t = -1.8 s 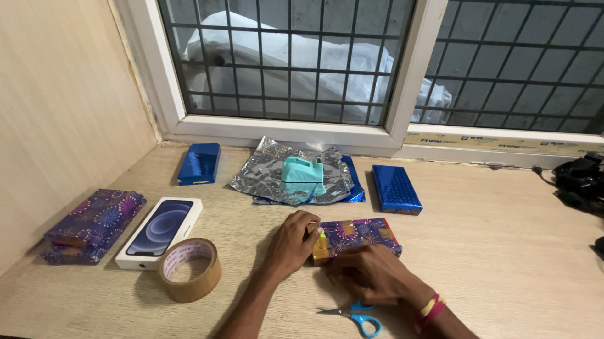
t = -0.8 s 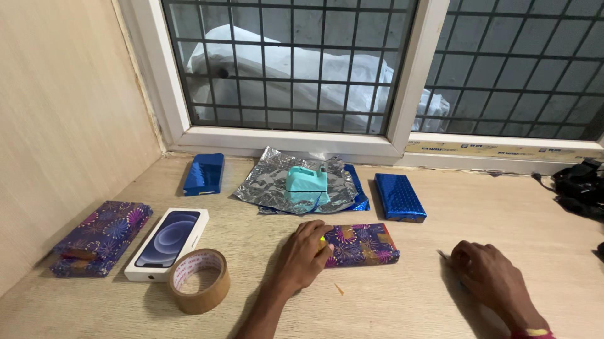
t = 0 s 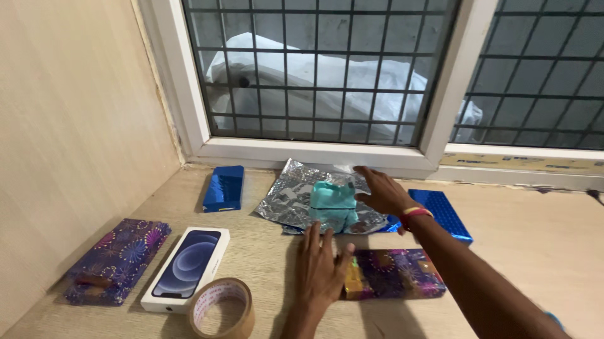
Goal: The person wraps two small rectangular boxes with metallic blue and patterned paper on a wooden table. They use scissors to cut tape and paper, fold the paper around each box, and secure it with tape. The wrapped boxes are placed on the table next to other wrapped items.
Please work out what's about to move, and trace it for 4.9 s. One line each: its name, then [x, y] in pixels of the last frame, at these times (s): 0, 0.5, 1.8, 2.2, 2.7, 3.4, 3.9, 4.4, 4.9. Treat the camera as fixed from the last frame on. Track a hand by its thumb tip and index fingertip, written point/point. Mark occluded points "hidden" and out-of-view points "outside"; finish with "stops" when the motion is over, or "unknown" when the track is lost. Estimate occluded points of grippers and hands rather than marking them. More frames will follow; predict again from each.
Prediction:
purple patterned wrapped box: [393, 274] [393, 274] [393, 284] [425, 276] [427, 262] [294, 216] [252, 217] [262, 217] [262, 217]
teal tape dispenser: [333, 196] [336, 190] [435, 199] stops
blue and silver wrapping sheet: [316, 200] [316, 200] [329, 212] [333, 219] [331, 225] [379, 235] [371, 234] stops
left hand: [353, 243]/[328, 227] [352, 243]/[332, 232] [354, 249]/[341, 247] [356, 259]/[340, 244] [356, 273]/[348, 252] [374, 284]/[362, 263] [362, 279]/[361, 255] [371, 280]/[359, 254] [371, 280]/[359, 256]
right hand: [356, 197]/[357, 169] [345, 196]/[352, 184] [404, 321]/[392, 255] [443, 313]/[441, 256] [437, 302]/[442, 256] [301, 238]/[302, 208] [255, 237]/[256, 207] [212, 250]/[159, 250] [215, 296]/[177, 250]

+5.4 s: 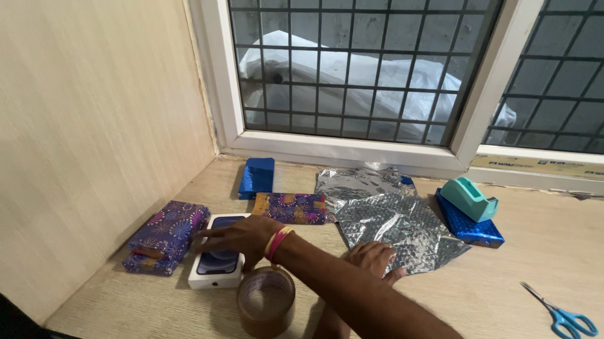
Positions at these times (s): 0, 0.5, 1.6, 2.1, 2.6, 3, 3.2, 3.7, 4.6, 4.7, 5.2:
blue and silver wrapping sheet: [398, 233] [397, 230] [408, 236] [409, 237] [417, 245] [429, 252] [419, 250] [424, 268] [436, 281] [436, 282] [434, 276]
white iPhone box: [220, 250] [226, 218] [413, 263] [410, 263] [421, 275] [426, 282] [424, 282] [427, 281] [437, 307] [437, 307] [437, 302]
left hand: [405, 272]/[391, 249] [402, 268]/[390, 247] [358, 247]/[365, 235] [388, 259]/[379, 234] [407, 310]/[389, 244] [405, 316]/[395, 249] [404, 317]/[396, 249] [370, 232]/[348, 206] [423, 299]/[412, 284] [424, 300]/[415, 285] [410, 270]/[390, 229]
right hand: [248, 275]/[193, 253] [244, 254]/[205, 201] [402, 286]/[402, 232] [414, 289]/[408, 233] [479, 272]/[464, 258] [491, 259]/[490, 240] [472, 240]/[481, 227] [490, 273]/[488, 274] [476, 325]/[457, 302] [475, 324]/[454, 301] [488, 291]/[502, 274]

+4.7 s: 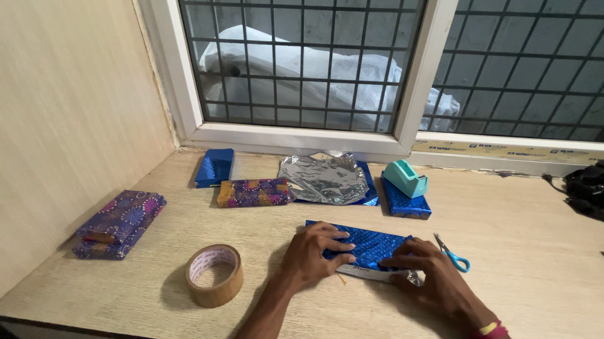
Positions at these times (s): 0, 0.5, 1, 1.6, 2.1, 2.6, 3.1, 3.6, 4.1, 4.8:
blue and silver wrapping sheet: [365, 248] [364, 243] [351, 232] [356, 218] [345, 221] [370, 270] [365, 275] [366, 277] [377, 274] [352, 275]
white iPhone box: [366, 269] [364, 264] [365, 250] [364, 250] [401, 229] [385, 236] [371, 264] [366, 269] [356, 267] [341, 271]
left hand: [355, 263]/[350, 253] [340, 237]/[329, 206] [301, 223]/[300, 219] [314, 243]/[321, 224] [335, 252]/[323, 241] [338, 275]/[341, 263] [334, 262]/[337, 254] [357, 281]/[349, 256] [332, 258]/[321, 239] [299, 250]/[299, 245]
right hand: [393, 278]/[379, 262] [406, 251]/[419, 238] [383, 271]/[390, 222] [378, 280]/[385, 232] [405, 244]/[432, 221] [387, 254]/[423, 232] [414, 248]/[404, 251] [403, 264]/[406, 262] [419, 252]/[434, 262] [353, 258]/[349, 242]

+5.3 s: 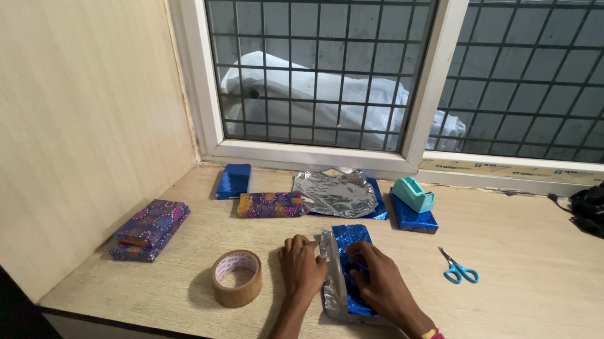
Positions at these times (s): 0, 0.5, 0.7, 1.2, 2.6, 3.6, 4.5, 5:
blue and silver wrapping sheet: [351, 266] [357, 263] [361, 263] [376, 253] [373, 256] [378, 256] stops
white iPhone box: [342, 275] [356, 272] [362, 271] [374, 269] hidden [376, 274] stops
left hand: [320, 259]/[315, 246] [323, 262]/[325, 239] [333, 264]/[341, 237] [355, 286]/[362, 261] [361, 270]/[355, 267] [349, 275]/[352, 262] [353, 279]/[356, 253] [338, 277]/[342, 251]
right hand: [351, 271]/[350, 252] [312, 305]/[339, 250] [352, 292]/[346, 266] [401, 283]/[381, 261] [395, 276]/[388, 266] [393, 278]/[390, 246] [394, 278]/[387, 263] [394, 276]/[388, 262]

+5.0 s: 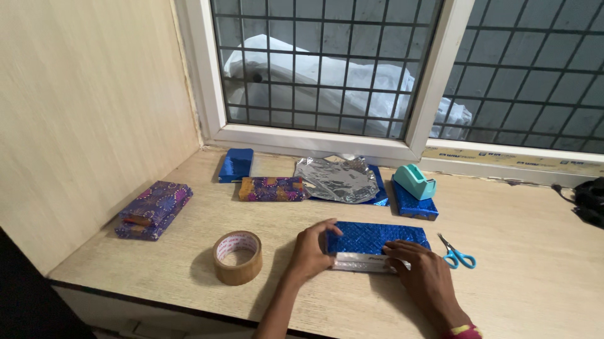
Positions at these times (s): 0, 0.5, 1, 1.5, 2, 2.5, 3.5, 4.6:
blue and silver wrapping sheet: [376, 241] [373, 240] [372, 225] [372, 216] [373, 216] [373, 217] [372, 218] [375, 223]
white iPhone box: [370, 259] [370, 257] [373, 244] [376, 240] [375, 241] [374, 239] [375, 241] [379, 243]
left hand: [335, 262]/[340, 237] [333, 248]/[323, 223] [353, 246]/[340, 208] [363, 280]/[360, 235] [352, 259]/[362, 245] [353, 259]/[351, 229] [355, 249]/[341, 225] [318, 240]/[328, 230]
right hand: [390, 262]/[385, 248] [388, 259]/[388, 241] [374, 271]/[380, 239] [376, 270]/[374, 235] [383, 262]/[374, 239] [384, 260]/[375, 240] [384, 256]/[377, 239] [438, 263]/[432, 242]

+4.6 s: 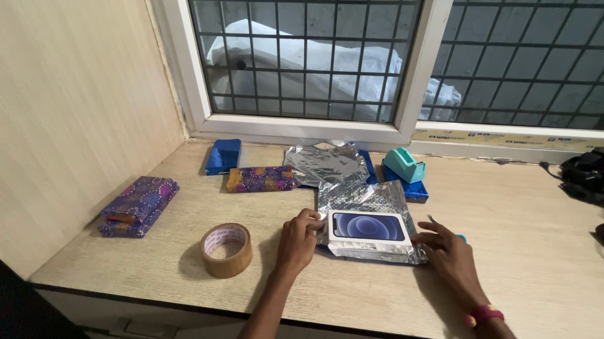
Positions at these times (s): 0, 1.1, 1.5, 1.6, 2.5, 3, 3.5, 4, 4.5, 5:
left hand: [307, 230]/[317, 219] [311, 235]/[322, 233] [313, 235]/[322, 231] [314, 238]/[322, 233] [316, 234]/[333, 221] [348, 251]/[352, 236] [342, 245]/[349, 235] [346, 248]/[349, 236] [344, 254]/[349, 236] [339, 246]/[350, 235]
right hand: [428, 245]/[422, 225] [431, 257]/[408, 229] [432, 256]/[411, 227] [430, 254]/[411, 227] [423, 242]/[413, 219] [388, 253]/[376, 236] [391, 250]/[378, 235] stops

